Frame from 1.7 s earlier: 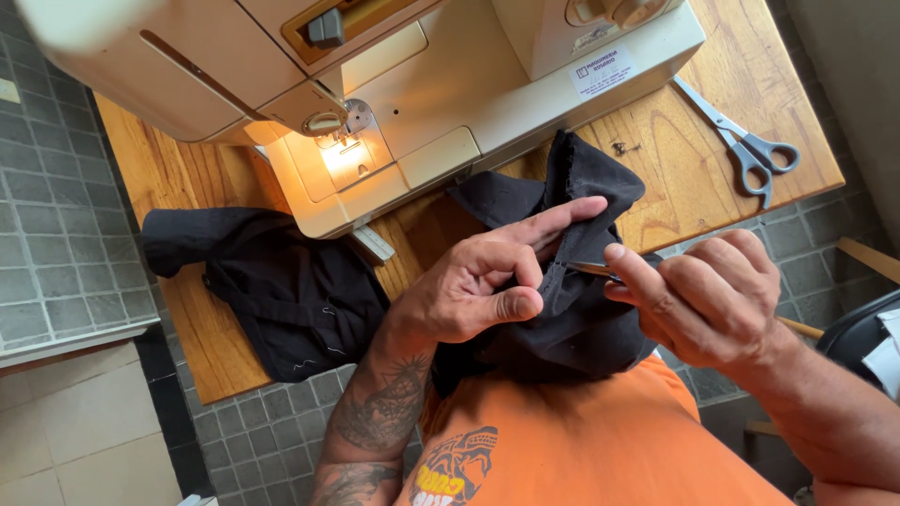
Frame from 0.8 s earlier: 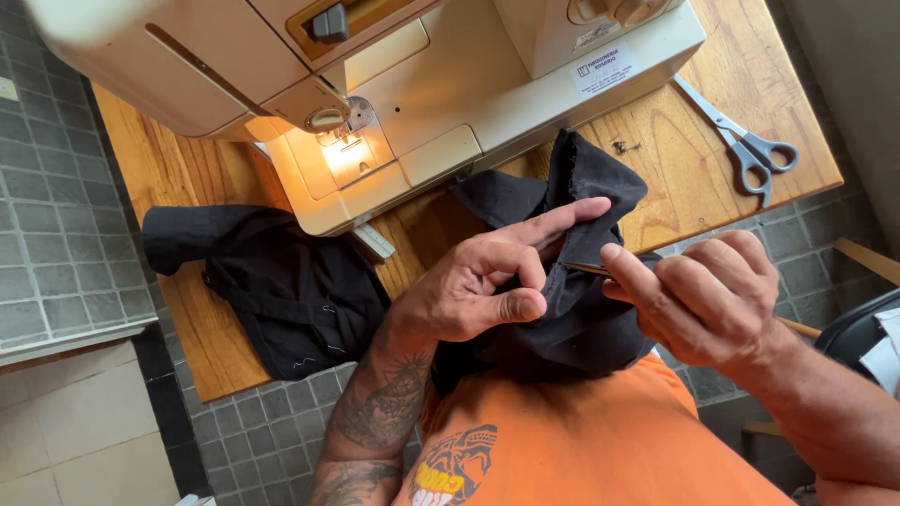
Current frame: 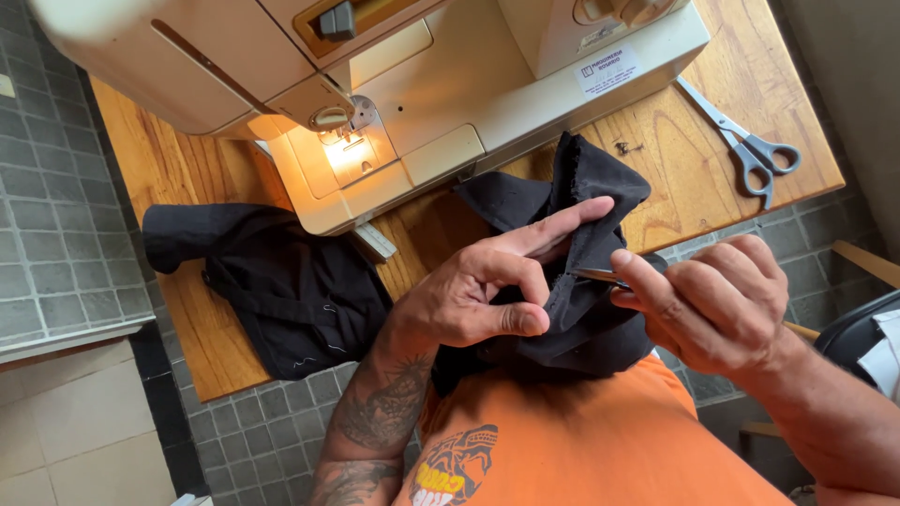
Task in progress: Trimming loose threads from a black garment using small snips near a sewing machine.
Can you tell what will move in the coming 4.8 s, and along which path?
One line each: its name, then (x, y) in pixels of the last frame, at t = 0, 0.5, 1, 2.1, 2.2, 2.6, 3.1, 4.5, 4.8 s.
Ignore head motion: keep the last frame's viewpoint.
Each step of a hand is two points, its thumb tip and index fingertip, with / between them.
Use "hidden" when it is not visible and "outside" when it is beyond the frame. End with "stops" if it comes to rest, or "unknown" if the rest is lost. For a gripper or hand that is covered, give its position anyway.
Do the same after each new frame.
small thread snips with dark blue handle: (613, 277) (613, 277) (610, 277) (611, 281) (606, 281) (607, 277) (601, 274) (645, 219) (695, 197)
left hand: (544, 320)/(529, 329) (542, 317)/(527, 328) (541, 320)/(526, 329) (532, 316)/(521, 327) (533, 315)/(520, 327) (534, 316)/(520, 328) (534, 317)/(522, 325) (557, 344)/(546, 341) (536, 324)/(528, 329)
right hand: (622, 287)/(620, 256) (625, 287)/(619, 257) (621, 288)/(618, 257) (617, 298)/(616, 246) (611, 299)/(605, 262) (615, 289)/(607, 256) (616, 288)/(603, 254) (590, 256)/(598, 217) (645, 200)/(645, 200)

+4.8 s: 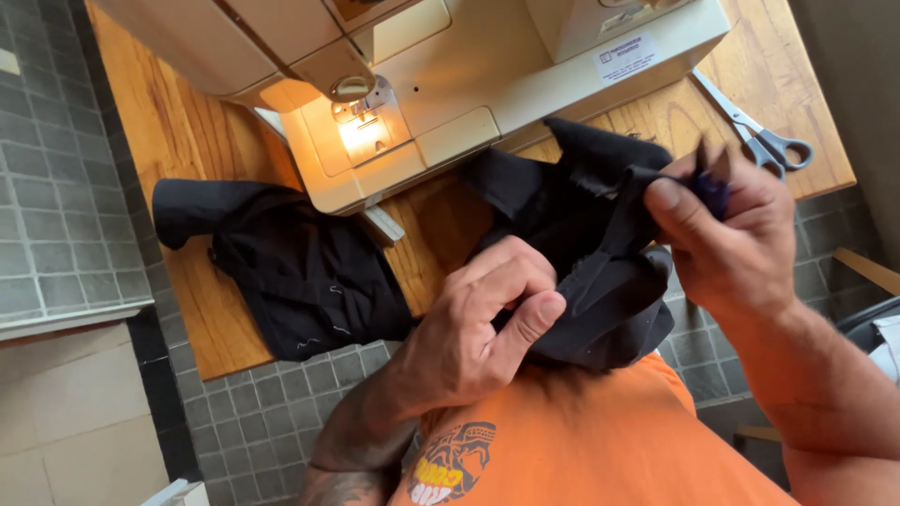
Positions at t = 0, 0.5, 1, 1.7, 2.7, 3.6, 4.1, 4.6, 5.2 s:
small thread snips with dark blue handle: (712, 186) (693, 148) (682, 146) (674, 232) (617, 238) (598, 232) stops
left hand: (553, 301)/(542, 309) (549, 278)/(512, 304) (598, 280)/(574, 284) (561, 258)/(554, 270) (554, 244)/(548, 258) (552, 246)/(546, 260) (548, 244)/(541, 261) (549, 247)/(541, 261) (551, 253)/(549, 267)
right hand: (661, 187)/(661, 188) (646, 156)/(647, 172) (634, 150)/(624, 169) (665, 230)/(661, 177) (618, 245)/(620, 214) (613, 240)/(607, 217) (619, 245)/(612, 221) (615, 246)/(609, 219) (623, 240)/(612, 223)

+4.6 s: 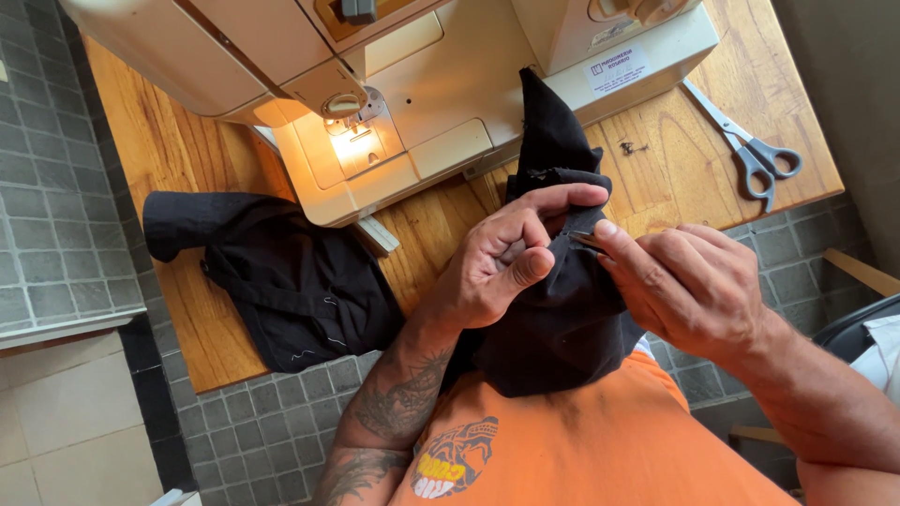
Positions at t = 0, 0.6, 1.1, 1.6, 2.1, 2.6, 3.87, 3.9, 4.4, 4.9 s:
black garment: (568, 275) (569, 277) (571, 276) (572, 276) (567, 292) (568, 295) (549, 286) (549, 286) (558, 277) (556, 278)
small thread snips with dark blue handle: (592, 243) (592, 242) (594, 246) (587, 244) (594, 244) (597, 242) (606, 246) (606, 246) (629, 208) (617, 203)
left hand: (543, 259)/(535, 271) (545, 265)/(543, 277) (545, 270)/(543, 279) (551, 273)/(545, 282) (546, 279)/(538, 286) (565, 289)/(546, 290) (590, 255)/(601, 201) (592, 257)/(601, 200) (591, 240)/(597, 175) (592, 245)/(596, 179)
right hand: (609, 255)/(603, 228) (617, 249)/(606, 233) (618, 255)/(606, 235) (626, 253)/(601, 233) (613, 258)/(609, 231) (630, 253)/(608, 231) (619, 256)/(611, 222) (619, 254)/(612, 221) (629, 216)/(632, 178) (632, 200)/(623, 176)

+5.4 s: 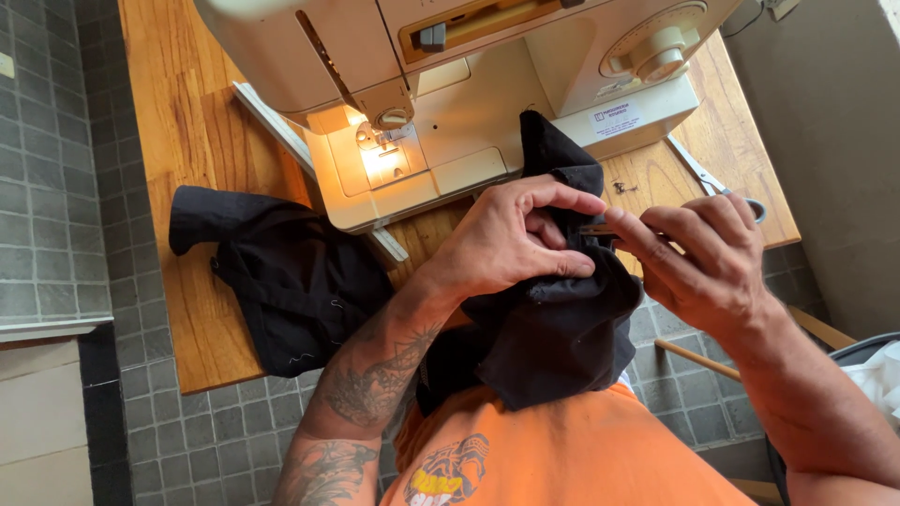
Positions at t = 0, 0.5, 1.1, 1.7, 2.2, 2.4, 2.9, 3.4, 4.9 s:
black garment: (560, 295) (559, 298) (559, 299) (560, 300) (560, 300) (559, 302) (560, 304) (560, 305) (565, 318)
small thread snips with dark blue handle: (605, 233) (608, 239) (606, 237) (605, 236) (602, 237) (599, 238) (605, 244) (602, 239) (610, 259)
left hand: (594, 271)/(602, 210) (595, 280)/(607, 212) (595, 283)/(607, 212) (595, 282)/(608, 213) (596, 284)/(609, 215) (595, 286)/(607, 218) (597, 289)/(612, 217) (594, 289)/(615, 223) (590, 311)/(634, 237)
right hand: (618, 231)/(609, 213) (629, 237)/(616, 220) (632, 232)/(618, 218) (627, 237)/(616, 218) (629, 234)/(613, 221) (637, 237)/(611, 225) (642, 239)/(618, 228) (636, 233)/(605, 218) (625, 264)/(604, 231)

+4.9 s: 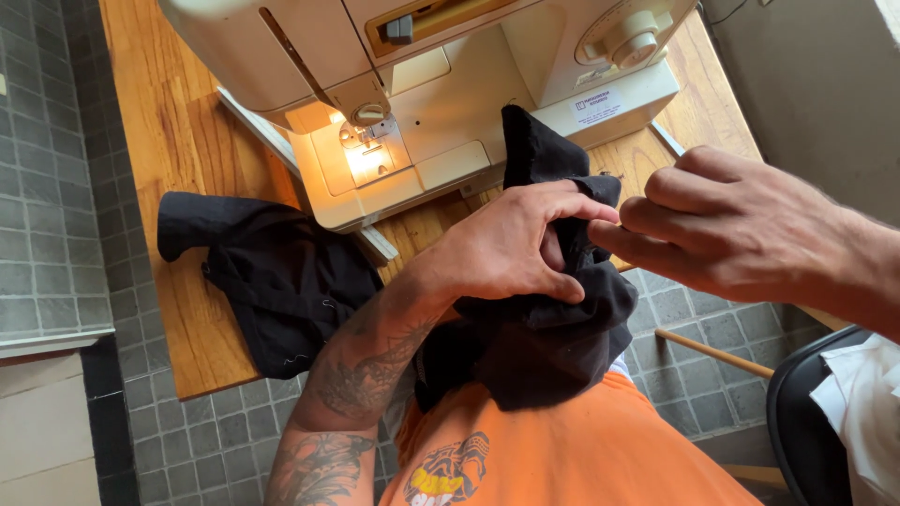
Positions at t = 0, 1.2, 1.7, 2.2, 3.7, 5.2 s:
black garment: (555, 306) (554, 309) (553, 310) (553, 313) (557, 277) (577, 275)
small thread snips with dark blue handle: (596, 245) (594, 245) (598, 246) (597, 248) (705, 155) hidden
left hand: (580, 298)/(621, 222) (577, 300)/(621, 223) (579, 305)/(623, 222) (578, 307)/(624, 222) (522, 261)/(499, 250) (404, 372)/(370, 385)
right hand: (611, 249)/(589, 216) (618, 251)/(590, 221) (624, 245)/(595, 221) (618, 248)/(598, 225) (666, 133)/(654, 163) (801, 262)/(803, 242)

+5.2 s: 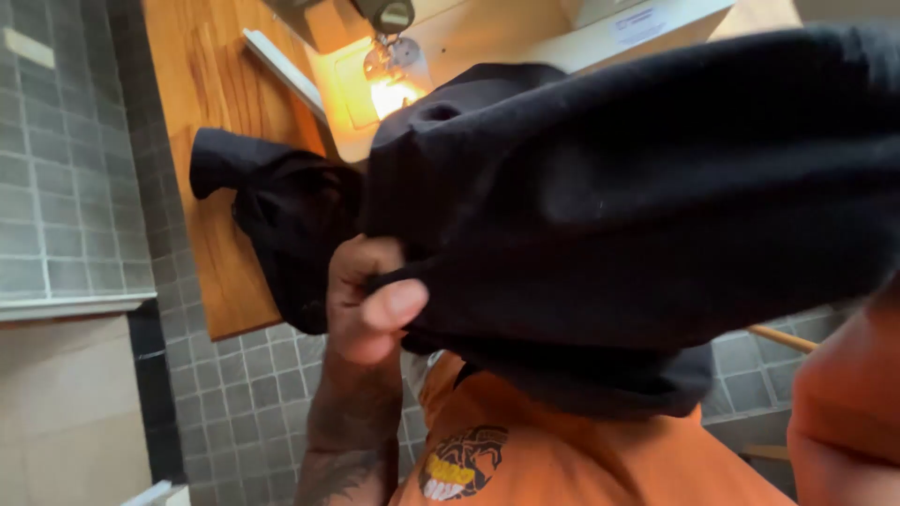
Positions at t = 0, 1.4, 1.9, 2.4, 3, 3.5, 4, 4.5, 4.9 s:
black garment: (605, 218) (591, 167) (559, 175) (557, 173) (546, 182) (542, 184) (546, 185) (556, 179) (554, 173)
small thread snips with dark blue handle: hidden (700, 260) (636, 203) (577, 178) (560, 196) (560, 198) (551, 213) (578, 205) (622, 217)
left hand: (419, 291)/(386, 309) (560, 221)/(512, 252) (517, 234)/(501, 198) (537, 234)/(517, 166) (546, 244)/(517, 163) (544, 245)/(517, 164) (540, 246)/(524, 164) (547, 253)/(528, 156) (535, 216)/(509, 123)
right hand: (859, 214)/(862, 192) (664, 240)/(685, 249) (631, 224)/(636, 186) (583, 183)/(583, 147) (575, 188)/(568, 165) (577, 189)/(569, 169) (574, 199)/(565, 195) (591, 203)/(588, 177) (576, 235)/(614, 182)

